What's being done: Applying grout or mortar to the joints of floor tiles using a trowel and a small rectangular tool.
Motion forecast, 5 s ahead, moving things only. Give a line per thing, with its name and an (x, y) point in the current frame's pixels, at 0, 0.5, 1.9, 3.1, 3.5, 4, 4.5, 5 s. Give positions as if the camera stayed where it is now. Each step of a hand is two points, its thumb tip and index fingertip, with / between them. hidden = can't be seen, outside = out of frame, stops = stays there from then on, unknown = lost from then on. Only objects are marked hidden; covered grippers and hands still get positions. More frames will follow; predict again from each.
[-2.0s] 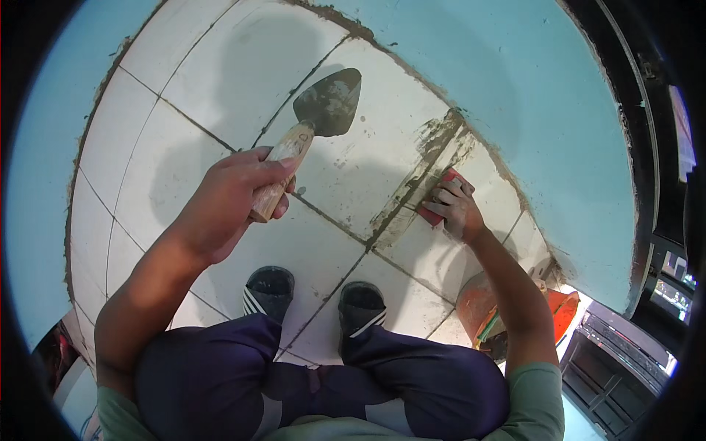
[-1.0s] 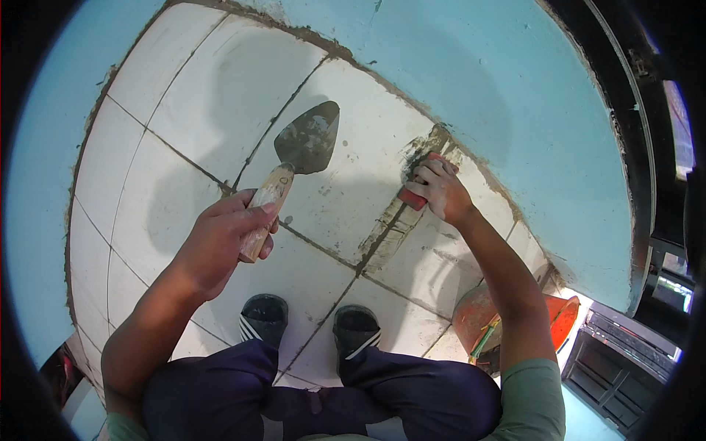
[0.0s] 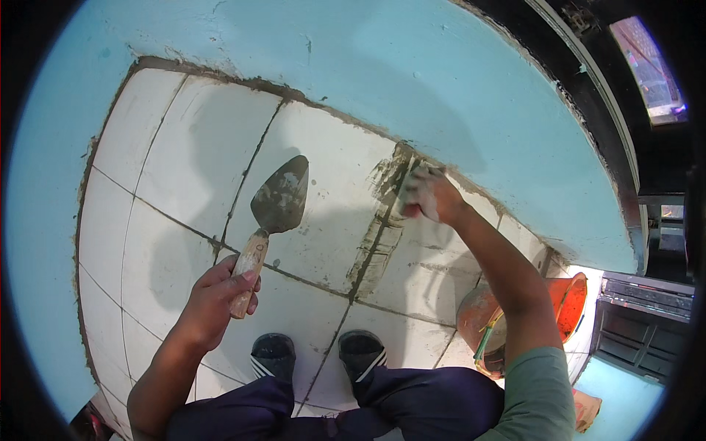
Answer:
pointed trowel with wooden handle: (264, 230) (273, 233) (275, 175) (216, 224) (207, 235) (213, 211) (209, 219) (205, 231)
small red rectangular grout float: (415, 191) (398, 171) (382, 240) (379, 267) (397, 199) (406, 151) (371, 238) (384, 210)
left hand: (252, 271)/(260, 268) (258, 275)/(265, 271) (241, 224)/(256, 227) (181, 285)/(207, 267) (178, 295)/(201, 280) (190, 267)/(206, 258) (185, 272)/(205, 267) (181, 294)/(203, 276)
right hand: (415, 205)/(410, 203) (396, 183)/(395, 180) (383, 252)/(375, 233) (382, 279)/(373, 261) (403, 211)/(387, 195) (408, 163)/(401, 144) (375, 251)/(364, 232) (391, 217)/(380, 206)

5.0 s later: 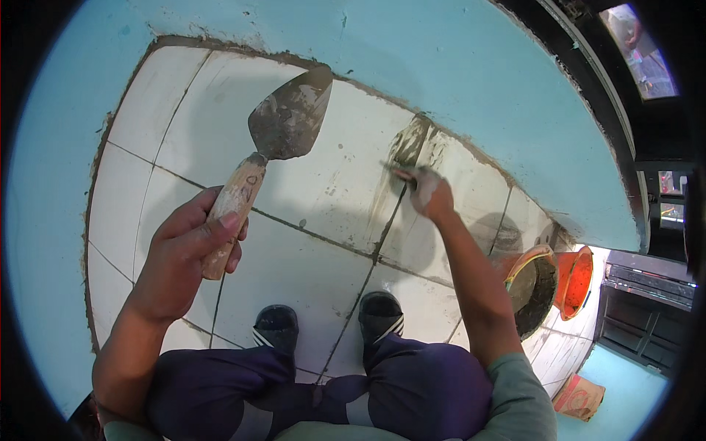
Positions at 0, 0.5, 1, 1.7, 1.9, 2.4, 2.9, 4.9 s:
pointed trowel with wooden handle: (263, 157) (263, 148) (248, 155) (258, 156) (261, 156) (259, 164) (262, 150) (308, 170)
small red rectangular grout float: (404, 175) (379, 261) (381, 260) (383, 248) (371, 270) (430, 124) (407, 179) (441, 164)
left hand: (234, 214)/(251, 208) (234, 194)/(251, 192) (220, 208)/(240, 200) (228, 210)/(248, 203) (232, 212)/(248, 207) (233, 212)/(246, 211) (239, 194)/(252, 197) (302, 204)/(303, 202)
right hand: (411, 182)/(400, 172) (385, 271)/(373, 256) (386, 272)/(373, 258) (389, 262)/(372, 248) (384, 271)/(365, 260) (437, 136)/(428, 119) (413, 189)/(403, 173) (440, 152)/(438, 146)

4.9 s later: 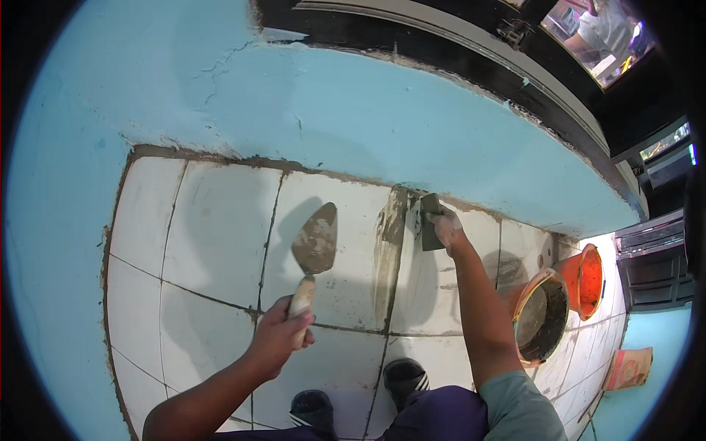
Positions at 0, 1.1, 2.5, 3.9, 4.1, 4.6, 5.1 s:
pointed trowel with wooden handle: (309, 276) (326, 290) (337, 329) (360, 319) (353, 317) (276, 312) (236, 333)
small red rectangular grout float: (432, 222) (427, 199) (561, 337) (419, 277) (426, 282) (447, 211) (379, 205)
left hand: (311, 310)/(311, 304) (322, 319)/(321, 321) (315, 357)/(320, 354) (334, 370)/(346, 355) (332, 373)/(345, 357) (258, 396)/(274, 372) (232, 415)/(252, 368)
right hand: (429, 211)/(425, 204) (427, 210)/(422, 194) (562, 349)/(559, 330) (436, 295)/(407, 285) (445, 295)/(421, 283) (446, 203)/(441, 207) (418, 197)/(414, 198)

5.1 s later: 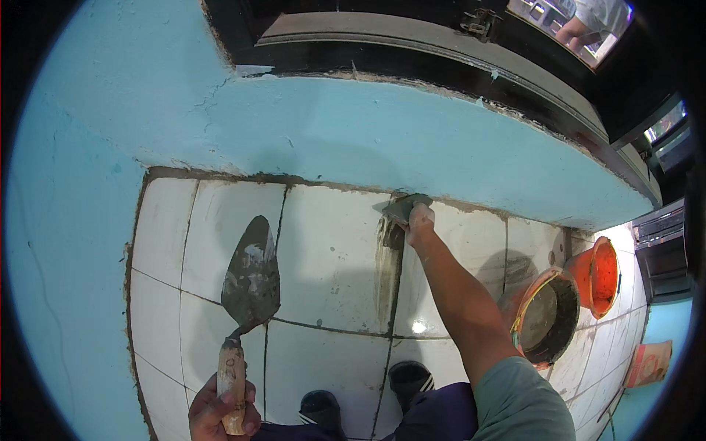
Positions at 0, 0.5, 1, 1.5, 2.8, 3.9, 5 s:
pointed trowel with wooden handle: (239, 332) (270, 326) (273, 320) (271, 317) (243, 302) (238, 306) (236, 302)
small red rectangular grout float: (403, 209) (401, 201) (402, 230) (376, 266) (425, 229) (427, 203) (411, 229)
left hand: (224, 396)/(255, 363) (241, 388)/(268, 366) (261, 372)/(278, 361) (266, 373)/(281, 355) (218, 358)/(242, 337) (217, 363)/(240, 342) (212, 355)/(238, 336)
right hand: (441, 200)/(438, 201) (413, 198)/(406, 194) (407, 218)/(391, 212) (383, 266)/(367, 245) (441, 232)/(427, 220) (434, 215)/(425, 203) (422, 239)/(411, 223)

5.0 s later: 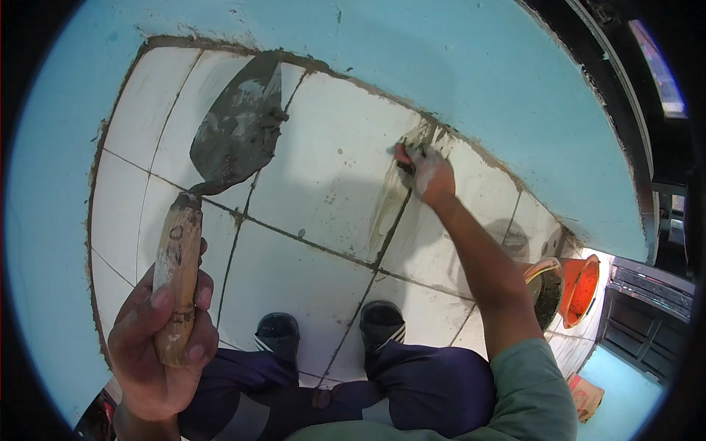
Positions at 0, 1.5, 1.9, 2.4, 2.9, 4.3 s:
pointed trowel with wooden handle: (199, 191) (173, 205) (177, 207) (161, 202) (155, 185) (211, 125)
small red rectangular grout float: (408, 157) (407, 253) (395, 254) (423, 254) (424, 219) (457, 171)
left hand: (153, 276)/(193, 244) (138, 314)/(180, 264) (140, 309)/(183, 259) (133, 303)/(177, 252) (110, 314)/(154, 256) (160, 217)/(204, 190)
right hand: (417, 171)/(410, 150) (396, 266)/(397, 267) (389, 269)/(389, 269) (417, 265)/(416, 266) (413, 225)/(411, 228) (446, 183)/(437, 179)

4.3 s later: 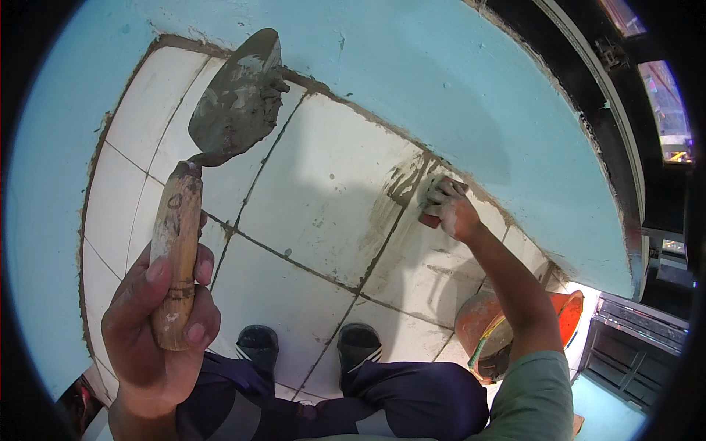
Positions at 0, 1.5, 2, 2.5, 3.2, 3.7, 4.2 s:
pointed trowel with wooden handle: (196, 161) (140, 214) (150, 211) (156, 198) (162, 239) (144, 220) (143, 231)
small red rectangular grout float: (441, 202) (375, 268) (392, 287) (438, 168) (361, 297) (417, 206) (402, 258)
left hand: (149, 246)/(189, 218) (108, 306)/(154, 260) (116, 303)/(154, 259) (125, 274)/(156, 244) (125, 318)/(160, 284) (114, 291)/(144, 263) (111, 313)/(143, 277)
right hand: (430, 213)/(422, 208) (369, 289)/(364, 281) (384, 295)/(375, 287) (445, 180)/(440, 165) (368, 299)/(359, 285) (423, 215)/(413, 201) (402, 262)/(395, 249)

